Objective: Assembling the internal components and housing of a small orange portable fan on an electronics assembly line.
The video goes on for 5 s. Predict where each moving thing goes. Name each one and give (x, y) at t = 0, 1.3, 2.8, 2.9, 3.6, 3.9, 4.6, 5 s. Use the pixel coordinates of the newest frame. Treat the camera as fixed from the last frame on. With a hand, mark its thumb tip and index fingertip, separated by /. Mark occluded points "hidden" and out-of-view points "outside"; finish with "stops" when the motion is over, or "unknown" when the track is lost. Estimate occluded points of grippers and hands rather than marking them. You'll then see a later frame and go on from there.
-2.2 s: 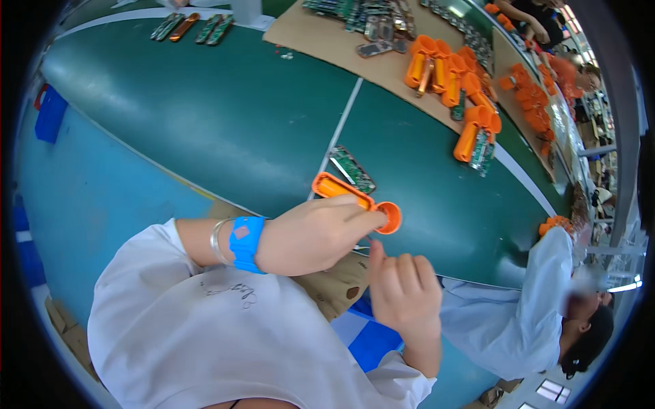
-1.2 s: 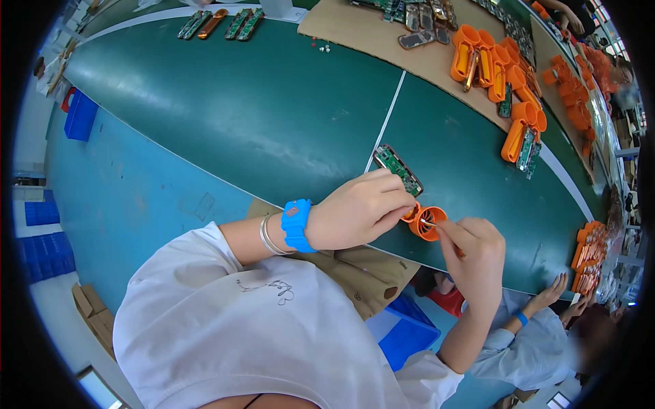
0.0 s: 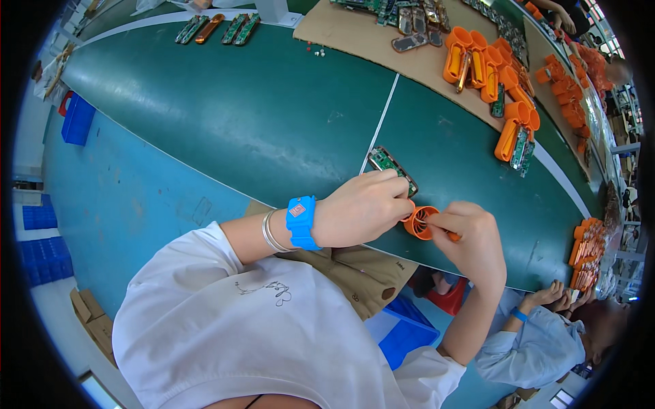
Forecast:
orange fan housing with handle: (411, 219) (411, 219) (394, 221) (394, 220) (402, 209) (406, 215) (409, 218) (405, 210)
left hand: (397, 218)/(406, 212) (398, 218)/(404, 211) (384, 218)/(389, 212) (383, 217)/(388, 211) (386, 208)/(394, 203) (393, 219)/(401, 213) (390, 221)/(404, 211) (388, 212)/(395, 204)
right hand: (437, 230)/(434, 225) (430, 226)/(427, 222) (415, 230)/(415, 231) (413, 229)/(413, 230) (414, 213)/(431, 211) (412, 221)/(435, 209) (430, 249)/(457, 229) (432, 251)/(455, 235)

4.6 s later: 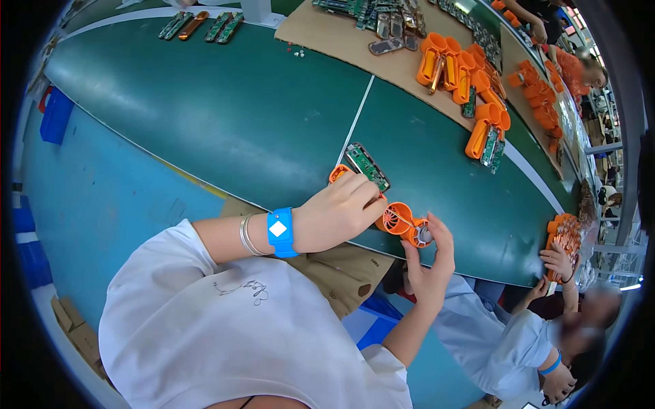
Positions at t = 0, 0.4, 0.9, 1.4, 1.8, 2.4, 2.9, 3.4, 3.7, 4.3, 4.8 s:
orange fan housing with handle: (383, 213) (379, 205) (381, 206) (374, 202) (390, 215) (397, 217) (398, 220) (397, 216) (385, 209) (396, 218) (391, 212)
round orange fan motor module: (421, 234) (420, 236) (414, 238) (416, 238) (414, 228) (427, 219) (429, 224) (425, 232) (415, 229) (426, 234) (425, 233)
left hand: (365, 216)/(378, 205) (363, 207)/(369, 199) (361, 208)/(363, 200) (360, 208)/(372, 200) (370, 216)/(378, 200) (377, 217)/(379, 207) (378, 220)/(378, 208) (374, 220)/(378, 207) (363, 213)/(369, 198) (372, 221)/(378, 205) (369, 223)/(372, 211)
right hand: (404, 243)/(430, 222) (407, 245)/(429, 228) (399, 247)/(420, 230) (406, 246)/(424, 229) (406, 237)/(421, 213) (418, 230)/(436, 213) (416, 239)/(437, 228) (409, 234)/(429, 209) (395, 239)/(417, 209) (418, 250)/(431, 216) (417, 245)/(433, 217)

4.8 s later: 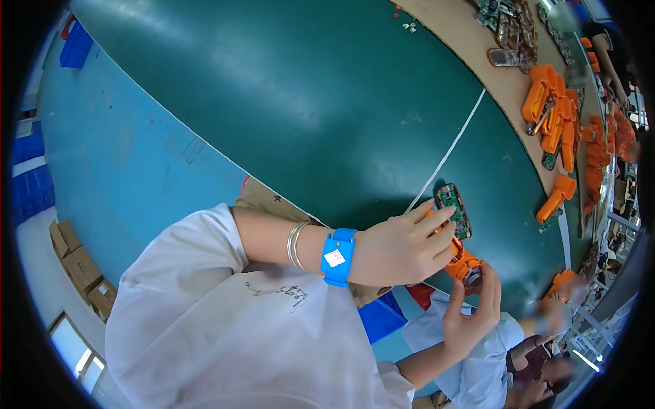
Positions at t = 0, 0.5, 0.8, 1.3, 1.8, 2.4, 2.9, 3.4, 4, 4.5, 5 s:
left hand: (428, 256)/(436, 245) (431, 258)/(450, 251) (433, 253)/(438, 247) (424, 258)/(435, 254) (425, 268)/(438, 258) (429, 270)/(446, 254) (424, 260)/(444, 244) (426, 261)/(440, 250) stops
right hand: (460, 283)/(485, 264) (451, 279)/(478, 261) (449, 278)/(476, 260) (453, 284)/(477, 262) (454, 288)/(479, 264) (448, 279)/(477, 266) stops

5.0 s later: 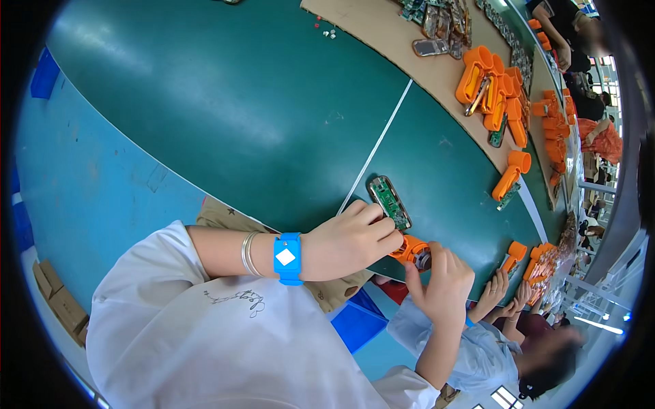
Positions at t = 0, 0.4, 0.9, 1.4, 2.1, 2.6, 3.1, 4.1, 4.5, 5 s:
orange fan housing with handle: (401, 246) (405, 247) (400, 246) (397, 246) (395, 245) (396, 246) (396, 246) (384, 233) (368, 239) (369, 234)
round orange fan motor module: (422, 257) (428, 261) (426, 260) (422, 260) (420, 258) (422, 260) (421, 260) (410, 242) (390, 249) (389, 244)
round orange fan motor module: hidden hidden hidden hidden hidden hidden hidden (562, 115) (532, 107) (545, 150)
left hand: (375, 251)/(386, 242) (377, 248)/(389, 240) (376, 248)/(386, 237) (375, 248)/(382, 238) (370, 248)/(378, 236) (371, 250)/(379, 238) (370, 250)/(379, 239) (355, 226)/(371, 221) (342, 234)/(352, 230) (348, 223)/(354, 221)
right hand: (406, 263)/(433, 243) (408, 264)/(435, 248) (409, 266)/(434, 247) (405, 268)/(431, 250) (404, 266)/(429, 250) (405, 266)/(429, 252) (406, 266)/(431, 252) (504, 189)/(508, 192) (529, 102)/(539, 105) (536, 146)/(534, 141)

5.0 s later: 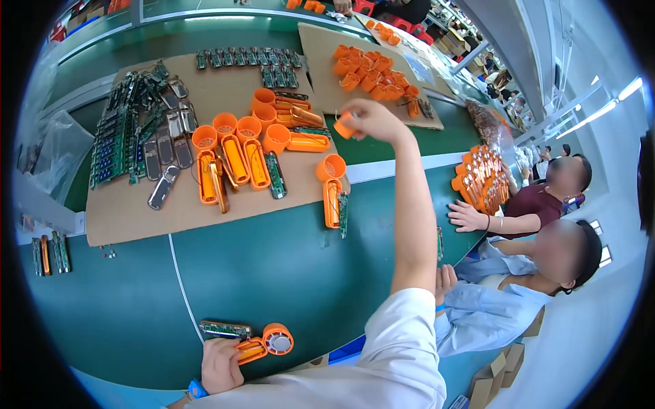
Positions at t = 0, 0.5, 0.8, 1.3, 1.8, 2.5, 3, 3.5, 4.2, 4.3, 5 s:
orange fan housing with handle: (257, 349) (252, 343) (254, 341) (254, 341) (258, 339) (256, 339) (263, 343) (270, 343) stops
round orange fan motor module: (279, 342) (274, 335) (276, 333) (276, 339) (279, 331) (280, 331) (285, 340) (296, 338) (305, 331) stops
round orange fan motor module: (346, 126) (436, 215) hidden hidden hidden hidden hidden hidden hidden hidden hidden
left hand: (236, 353)/(235, 352) (229, 348)/(231, 348) (233, 346)/(233, 345) (236, 346)/(235, 345) (240, 344)/(238, 341) (236, 345)/(236, 342) (245, 349)/(244, 344) (256, 355)/(255, 343) (262, 359)/(258, 346) (263, 359)/(258, 346) (271, 357)/(261, 338)
right hand: (345, 123)/(343, 117) (429, 218)/(437, 204) (444, 213)/(451, 201) (280, 351)/(273, 331) (276, 341)/(281, 322) (266, 45)/(270, 51) (289, 353)/(285, 332) (298, 352)/(300, 325) (300, 341)/(304, 322) (300, 341)/(305, 321) (292, 341)/(298, 318)

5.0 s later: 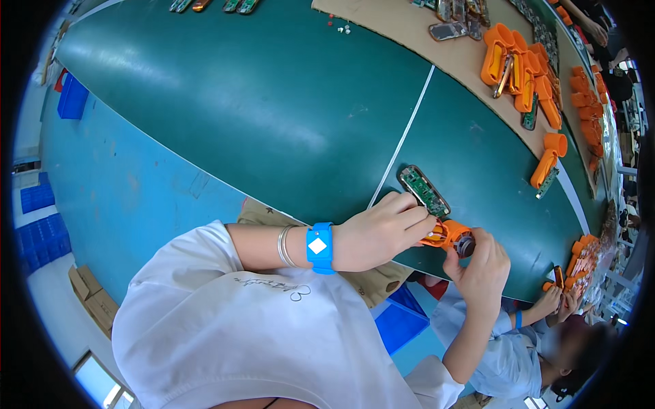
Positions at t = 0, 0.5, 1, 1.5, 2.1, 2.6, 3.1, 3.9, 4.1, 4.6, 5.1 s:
right hand: (445, 246)/(474, 230) (445, 246)/(476, 233) (443, 251)/(473, 232) (446, 245)/(476, 233) (447, 246)/(477, 235) (445, 250)/(474, 229) (445, 248)/(472, 233) (447, 260)/(481, 230) (455, 258)/(474, 240) (457, 256)/(472, 238) (456, 250)/(469, 238)

